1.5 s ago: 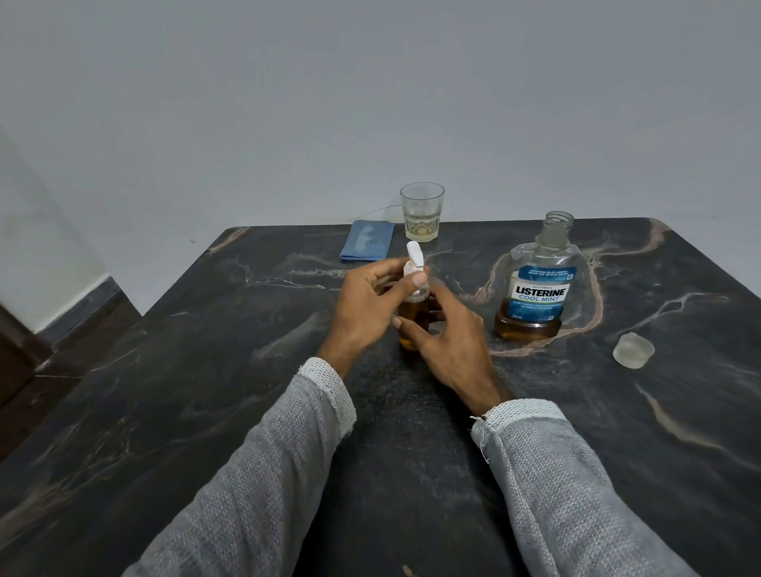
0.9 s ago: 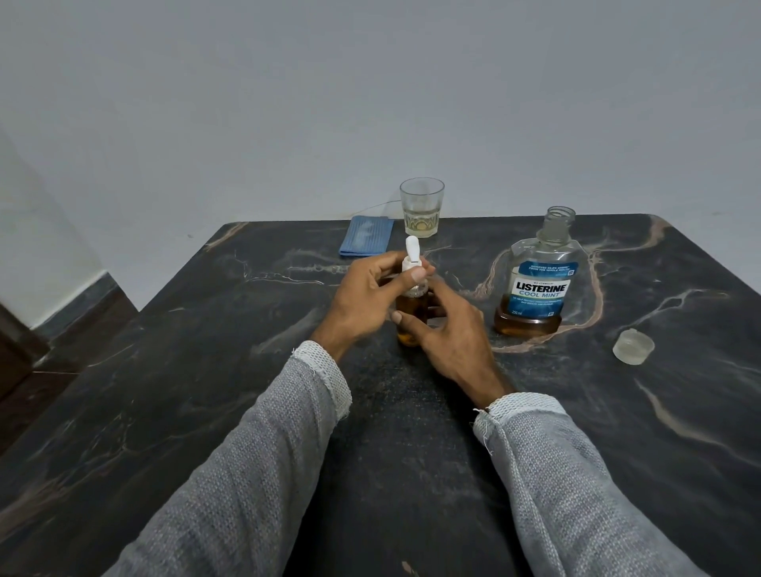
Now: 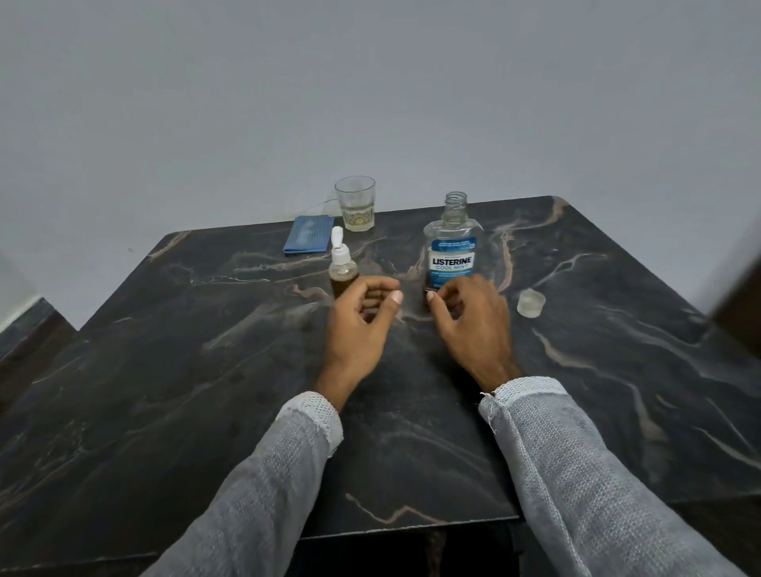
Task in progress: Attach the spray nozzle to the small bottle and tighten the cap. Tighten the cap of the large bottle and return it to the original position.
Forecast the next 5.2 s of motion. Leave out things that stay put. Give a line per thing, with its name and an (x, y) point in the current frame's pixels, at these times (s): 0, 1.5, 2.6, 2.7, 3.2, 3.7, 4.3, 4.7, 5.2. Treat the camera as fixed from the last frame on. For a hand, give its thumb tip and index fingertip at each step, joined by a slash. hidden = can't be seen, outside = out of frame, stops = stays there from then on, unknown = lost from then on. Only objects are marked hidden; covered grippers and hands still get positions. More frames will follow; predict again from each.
large Listerine bottle: (452, 256) (457, 267) stops
translucent bottle cap: (530, 303) (514, 203) (467, 204) stops
left hand: (397, 294)/(397, 284) (454, 290)/(441, 264) stops
right hand: (431, 296)/(442, 301) (494, 213)/(499, 191) (446, 218)/(464, 199) (441, 214)/(466, 195) (439, 210)/(455, 195) (438, 214)/(464, 200) (440, 210)/(463, 192) (446, 207)/(461, 204) (445, 206)/(458, 199)

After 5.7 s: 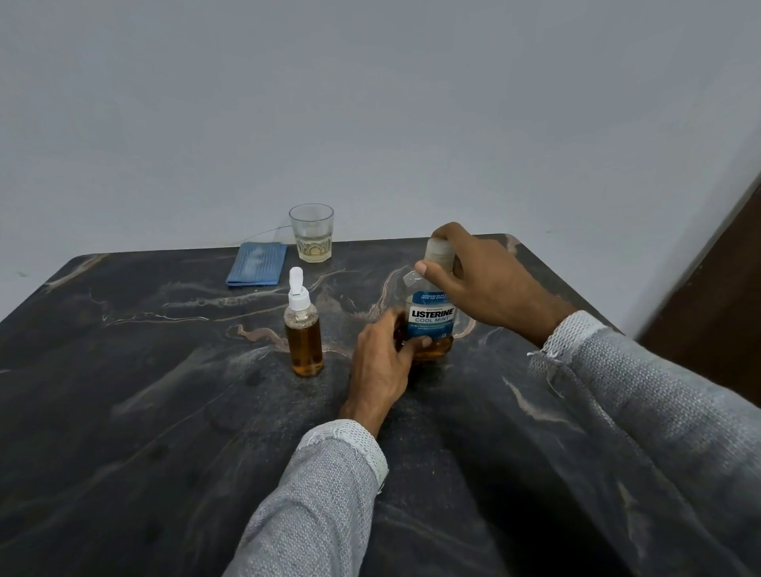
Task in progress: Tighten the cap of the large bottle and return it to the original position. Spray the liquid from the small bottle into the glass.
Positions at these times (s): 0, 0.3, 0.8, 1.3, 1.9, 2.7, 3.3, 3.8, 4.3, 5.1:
small pump bottle with white nozzle: (303, 332) (303, 332) (303, 332) (303, 332) (303, 332) (303, 332) (302, 331) (335, 328) (360, 296) (372, 261)
large Listerine bottle: (430, 310) (431, 310) (432, 310) (483, 312) (557, 298) (550, 304) stops
translucent bottle cap: (439, 252) (440, 254) (439, 254) (499, 258) (576, 248) stops
left hand: (426, 335)/(410, 307) (426, 336)/(412, 307) (420, 341)/(414, 307) (401, 343)/(396, 308) (407, 345)/(398, 312) (370, 364)/(370, 340) (328, 326)/(283, 306) (325, 343)/(331, 306) (304, 280)/(296, 260) (332, 236)/(297, 219)
right hand: (418, 260)/(432, 236) (448, 260)/(463, 247) (416, 326)/(435, 295) (457, 329)/(487, 310) (525, 313)/(562, 305) (480, 355)/(506, 355) (351, 348)/(368, 323) (317, 331)/(347, 260) (345, 277)/(367, 228) (362, 240)/(376, 198)

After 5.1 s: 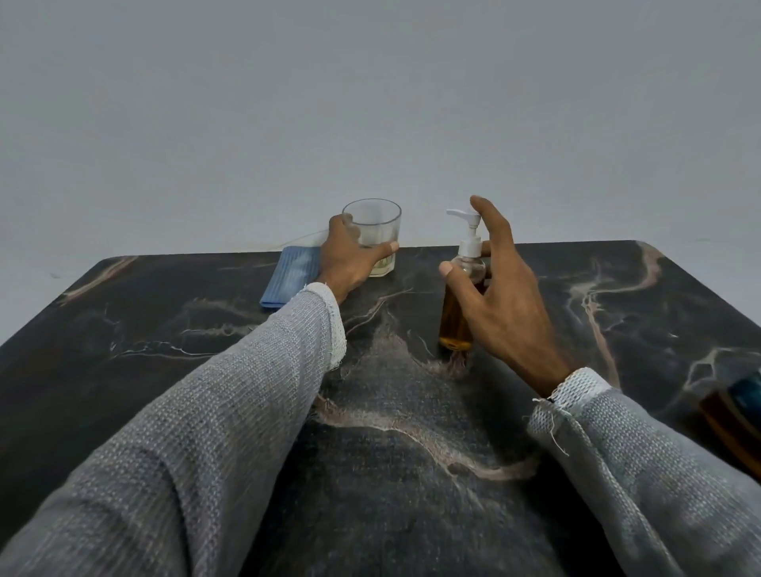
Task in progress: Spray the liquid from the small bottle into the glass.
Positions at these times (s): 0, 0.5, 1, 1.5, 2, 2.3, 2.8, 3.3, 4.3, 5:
small pump bottle with white nozzle: (461, 293) (479, 346) (487, 518) (419, 513) (425, 500) (405, 511) (439, 490) (466, 481) (482, 472) (497, 433)
clear drinking glass: (373, 237) (354, 286) (353, 393) (342, 402) stops
left hand: (397, 244)/(352, 218) (386, 314)/(325, 243) (401, 445)/(319, 341) (393, 459)/(316, 345) (399, 458)/(313, 347) (392, 445)/(315, 348) (400, 445)/(313, 344) (395, 443)/(308, 346) stops
right hand: (447, 259)/(475, 195) (458, 304)/(509, 221) (463, 440)/(494, 360) (364, 401)/(366, 349) (371, 384)/(374, 348) (330, 388)/(342, 367) (380, 365)/(390, 340) (390, 408)/(453, 341) (443, 478)/(484, 386) (462, 473)/(509, 403)

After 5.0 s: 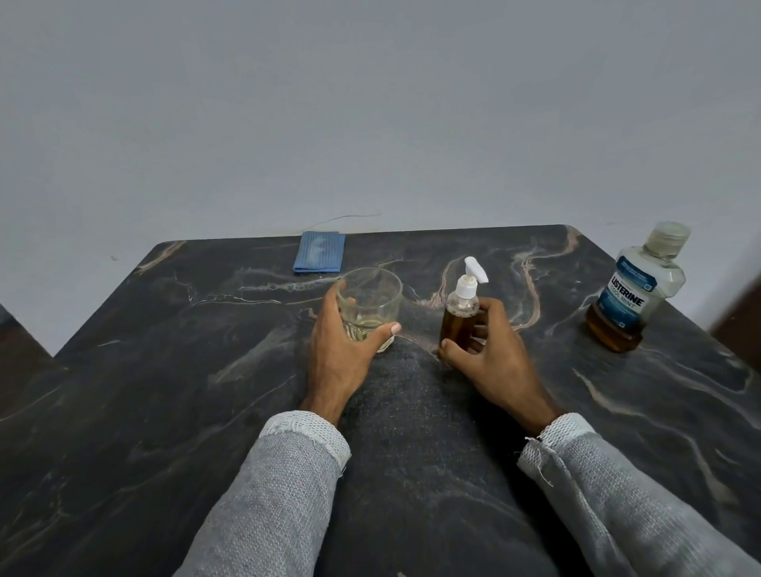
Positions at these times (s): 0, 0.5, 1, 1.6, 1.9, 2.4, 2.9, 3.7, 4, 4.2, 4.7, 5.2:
small pump bottle with white nozzle: (459, 321) (457, 312) (444, 263) (429, 225) (425, 216) (425, 217) (427, 218) stops
clear drinking glass: (369, 308) (369, 304) (373, 262) (370, 227) (372, 223) (372, 223) (376, 223) stops
left hand: (401, 324)/(342, 281) (392, 337)/(349, 297) (391, 286)/(357, 263) (386, 246)/(349, 229) (387, 249)/(353, 224) (387, 244)/(357, 234) (388, 246)/(359, 233) stops
right hand: (439, 343)/(465, 302) (439, 338)/(462, 302) (427, 287)/(447, 255) (416, 246)/(432, 222) (412, 238)/(431, 214) (412, 239)/(433, 216) (414, 242)/(434, 219) (415, 242)/(435, 220) stops

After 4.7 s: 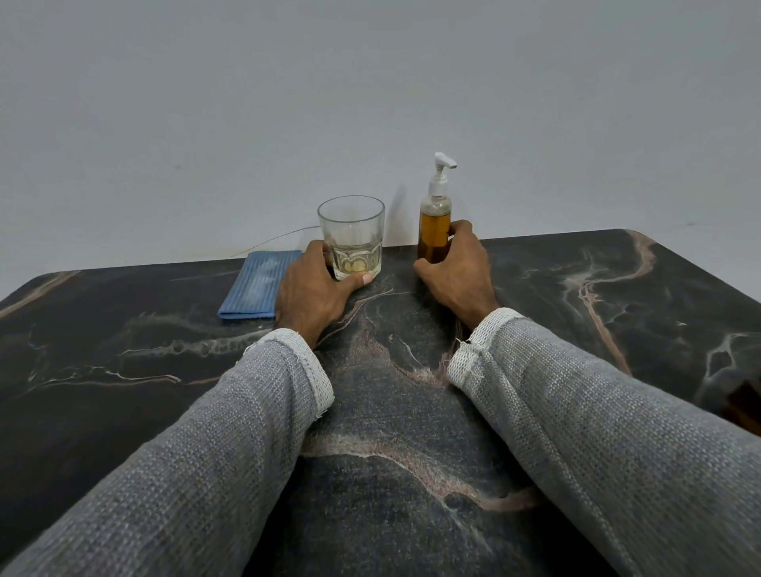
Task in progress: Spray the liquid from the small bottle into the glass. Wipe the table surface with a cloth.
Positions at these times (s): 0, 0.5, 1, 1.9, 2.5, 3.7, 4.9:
large Listerine bottle: (746, 404) (746, 404) (746, 404) (746, 404) (746, 404) (724, 392) (530, 215)
translucent bottle cap: outside outside outside outside outside outside (546, 146)
left hand: (374, 270)/(333, 250) (375, 267)/(334, 247) (375, 268)/(336, 247) (439, 427)/(385, 358) outside/(479, 461) outside/(482, 470) (457, 370)/(421, 305)
right hand: (414, 259)/(445, 225) (415, 258)/(448, 225) (416, 257)/(448, 224) (496, 370)/(515, 318) outside (715, 474)/(760, 402) (515, 252)/(529, 224)

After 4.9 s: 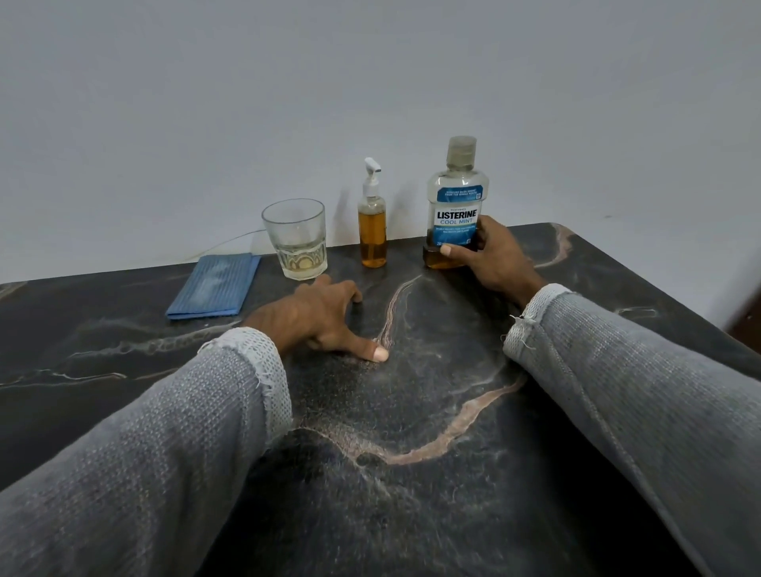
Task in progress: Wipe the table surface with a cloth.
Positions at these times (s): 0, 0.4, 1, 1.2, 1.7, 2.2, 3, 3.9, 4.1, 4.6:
left hand: (384, 353)/(359, 298) (383, 354)/(363, 296) (383, 354)/(366, 292) (382, 355)/(365, 292) (383, 355)/(366, 293) (383, 355)/(366, 293) (382, 355)/(364, 292) (229, 405)/(216, 370) (213, 404)/(200, 377) (218, 396)/(205, 361)
right hand: (443, 247)/(458, 222) (440, 240)/(444, 220) (441, 238)/(445, 217) (441, 239)/(446, 217) (442, 240)/(448, 218) (444, 241)/(457, 209) (449, 237)/(476, 205) (312, 323)/(334, 288) (248, 326)/(263, 294) (221, 306)/(220, 298)

